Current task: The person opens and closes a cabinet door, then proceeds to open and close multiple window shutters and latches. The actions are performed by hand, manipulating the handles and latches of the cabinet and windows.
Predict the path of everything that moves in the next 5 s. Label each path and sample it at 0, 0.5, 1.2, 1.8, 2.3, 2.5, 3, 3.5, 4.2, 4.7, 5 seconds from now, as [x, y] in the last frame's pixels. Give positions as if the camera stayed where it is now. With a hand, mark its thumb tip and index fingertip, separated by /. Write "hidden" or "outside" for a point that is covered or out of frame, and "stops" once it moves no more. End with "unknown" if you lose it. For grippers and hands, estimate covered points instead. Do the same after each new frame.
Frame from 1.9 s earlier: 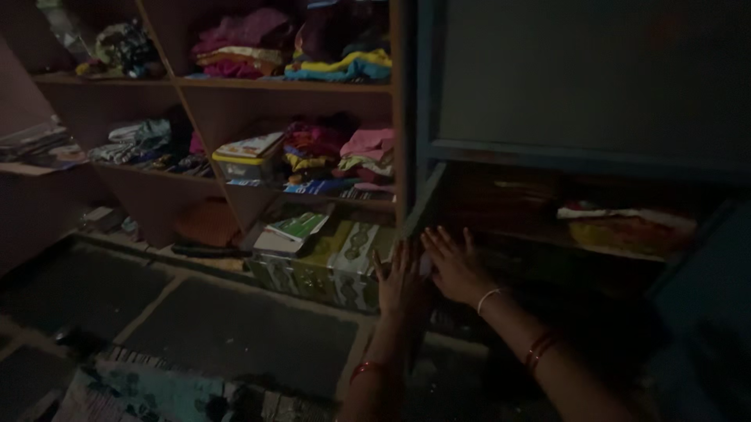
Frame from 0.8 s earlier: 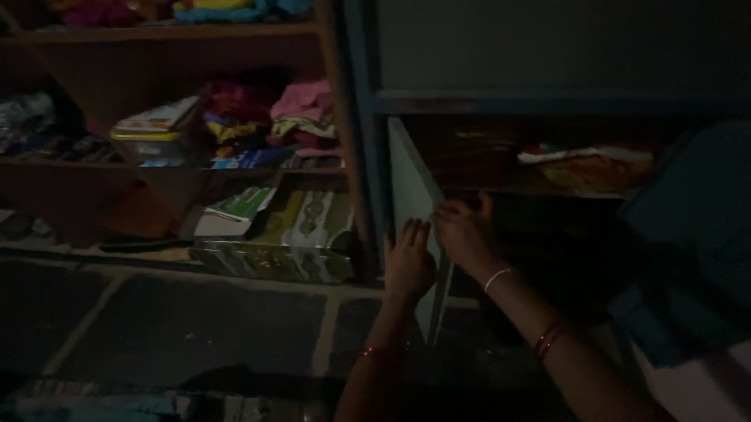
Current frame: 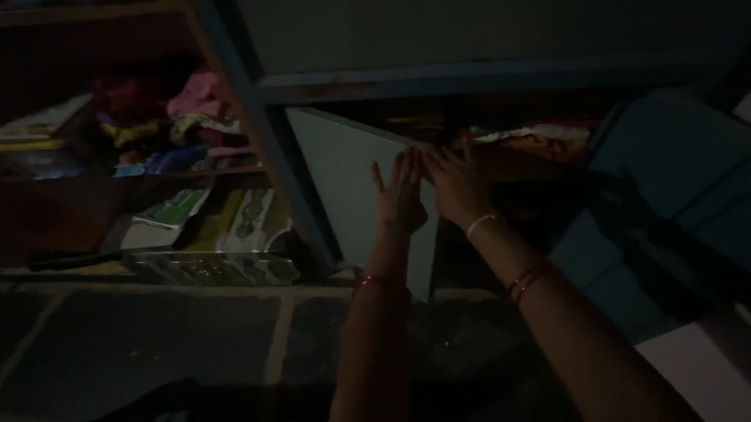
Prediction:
grey-green metal cabinet door: [366, 197] [385, 184] [386, 166] [398, 154] [416, 151] [406, 153] [393, 166] [388, 165] [388, 178] [393, 179] [392, 183]
left hand: [412, 202]/[417, 153] [432, 176]/[440, 122] [456, 162]/[458, 102] [470, 155]/[481, 96] [496, 150]/[496, 101] [485, 148]/[496, 96] [469, 160]/[483, 103] [475, 172]/[474, 111] [467, 173]/[478, 123] [492, 175]/[479, 123] [502, 168]/[493, 129]
right hand: [444, 178]/[426, 153] [462, 177]/[452, 137] [471, 154]/[466, 106] [486, 152]/[487, 99] [514, 145]/[515, 101] [512, 149]/[510, 96] [497, 161]/[491, 107] [496, 150]/[486, 111] [501, 162]/[488, 127] [498, 172]/[494, 132] [504, 164]/[526, 125]

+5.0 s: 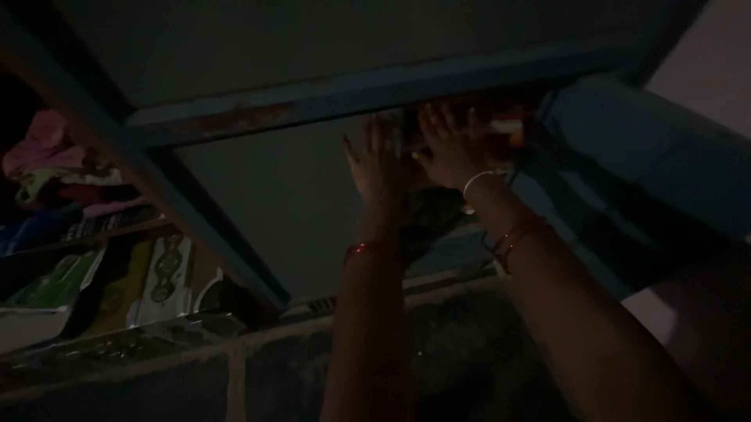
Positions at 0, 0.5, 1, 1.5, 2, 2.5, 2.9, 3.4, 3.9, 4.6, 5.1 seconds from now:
grey-green metal cabinet door: [299, 205] [207, 246] stops
metal cabinet door with handle and blue inside: [616, 182] [616, 182] [616, 182] [540, 214] [483, 216] [446, 232] [428, 211] [427, 188] [431, 196] [448, 194] [440, 189]
left hand: [413, 159]/[392, 122] [436, 168]/[424, 144] [501, 165]/[480, 128] [519, 181]/[504, 149] [471, 185]/[456, 153] [445, 189]/[428, 158] [432, 190]/[422, 162] [398, 191]/[400, 148] [394, 188]/[389, 146] [372, 183]/[386, 146] [367, 199]/[376, 148]
right hand: [413, 154]/[422, 111] [439, 158]/[455, 117] [507, 171]/[532, 132] [531, 189]/[568, 155] [494, 188]/[518, 168] [462, 186]/[469, 181] [449, 191]/[434, 168] [432, 175]/[421, 140] [423, 189]/[410, 137] [417, 196]/[418, 135] [415, 246]/[423, 248]

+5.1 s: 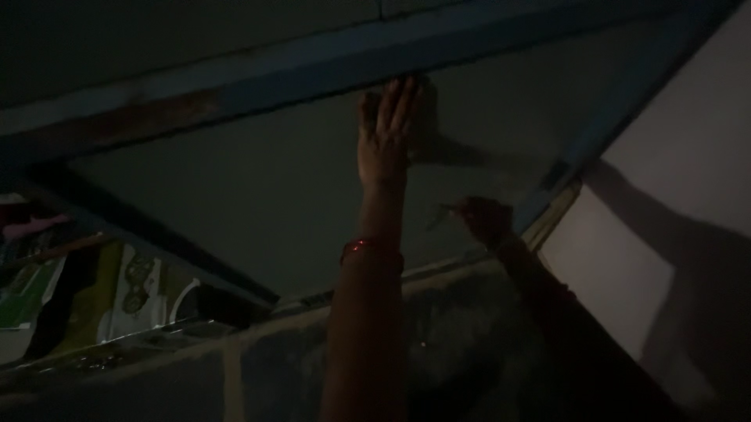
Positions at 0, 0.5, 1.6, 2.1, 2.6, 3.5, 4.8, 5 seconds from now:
metal cabinet door with handle and blue inside: [499, 147] [496, 137] [465, 137] [463, 137] [493, 175] [422, 133] stops
left hand: [407, 156]/[420, 93] [392, 151]/[428, 84] [373, 138]/[412, 90] [373, 139]/[405, 87] [387, 172]/[408, 106] [396, 126]/[341, 62] outside outside
right hand: [457, 209]/[467, 212] [435, 217]/[442, 208] [416, 214]/[427, 222] [412, 211]/[436, 196] [442, 210]/[449, 182] [400, 119]/[418, 45] outside outside

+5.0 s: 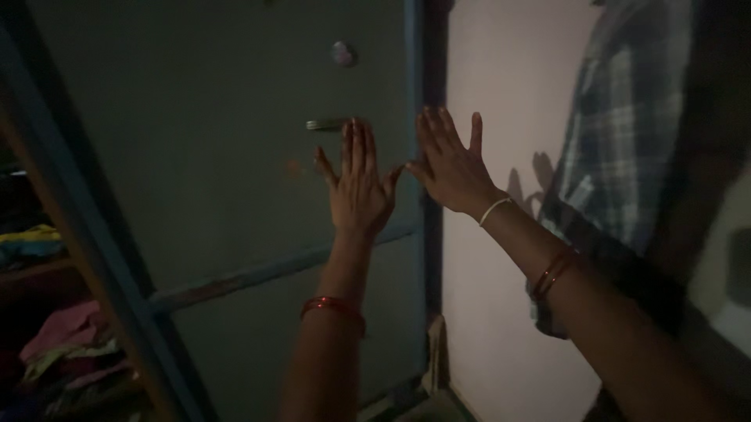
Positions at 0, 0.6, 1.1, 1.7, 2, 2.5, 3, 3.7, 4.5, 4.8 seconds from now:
left hand: [400, 164]/[364, 125] [368, 137]/[337, 97] [379, 122]/[359, 83] [431, 134]/[412, 88] [508, 138]/[486, 83] [698, 183]/[675, 100] outside unknown
right hand: [406, 164]/[420, 115] [379, 142]/[392, 92] [392, 123]/[406, 77] [440, 133]/[461, 81] [522, 139]/[555, 75] [739, 191]/outside outside unknown

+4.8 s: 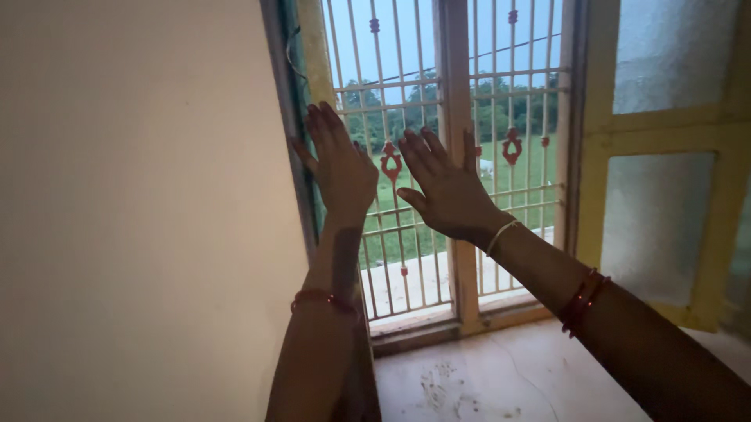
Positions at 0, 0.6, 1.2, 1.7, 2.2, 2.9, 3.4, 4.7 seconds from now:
tall yellow window shutter with frosted glass: [312, 76] [339, 88] [341, 92] [320, 104] [304, 115] [307, 125] [309, 130] [372, 200]
short yellow window shutter with frosted glass: [358, 340] [358, 340] [358, 340] [362, 285] [339, 290] [346, 286] [347, 282] [360, 279]
left hand: [358, 143]/[322, 103] [346, 128]/[346, 103] [340, 128]/[344, 113] [352, 151]/[343, 129] [365, 221]/[333, 206] [379, 220]/[356, 200] [380, 225]/[359, 196] [408, 278]/[400, 244]
right hand: [400, 189]/[404, 140] [394, 157]/[396, 119] [365, 154]/[362, 111] [347, 155]/[358, 119] [337, 162]/[351, 123] [332, 163]/[343, 128] [349, 168]/[349, 141] [408, 267]/[404, 236]

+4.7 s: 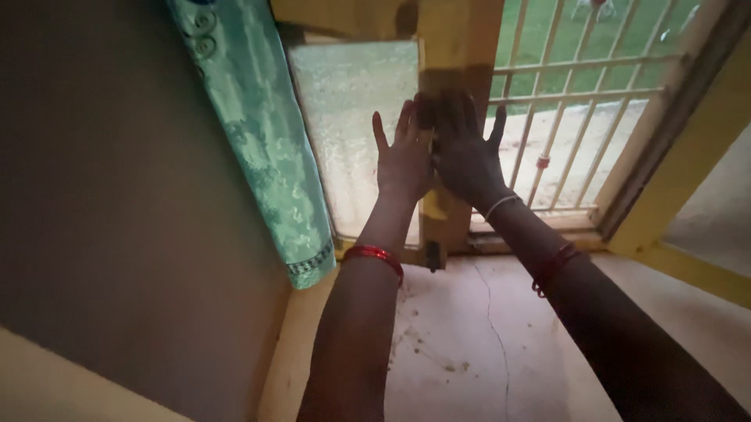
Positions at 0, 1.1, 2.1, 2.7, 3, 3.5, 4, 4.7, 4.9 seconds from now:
short yellow window shutter with frosted glass: [373, 152] [374, 148] [367, 159] [369, 152] [368, 154] [362, 152] [371, 151] [355, 148] [355, 146]
left hand: [432, 163]/[428, 112] [428, 168]/[433, 129] [419, 173]/[423, 144] [434, 177]/[431, 142] [430, 180]/[429, 143] [419, 192]/[422, 151] [436, 182]/[433, 149] [425, 174]/[418, 142] [419, 176]/[417, 142]
right hand: [434, 149]/[437, 101] [434, 156]/[442, 119] [426, 166]/[428, 129] [447, 172]/[440, 132] [442, 170]/[437, 135] [438, 173]/[434, 137] [452, 188]/[448, 158] [422, 247]/[434, 256] [419, 245]/[429, 247]

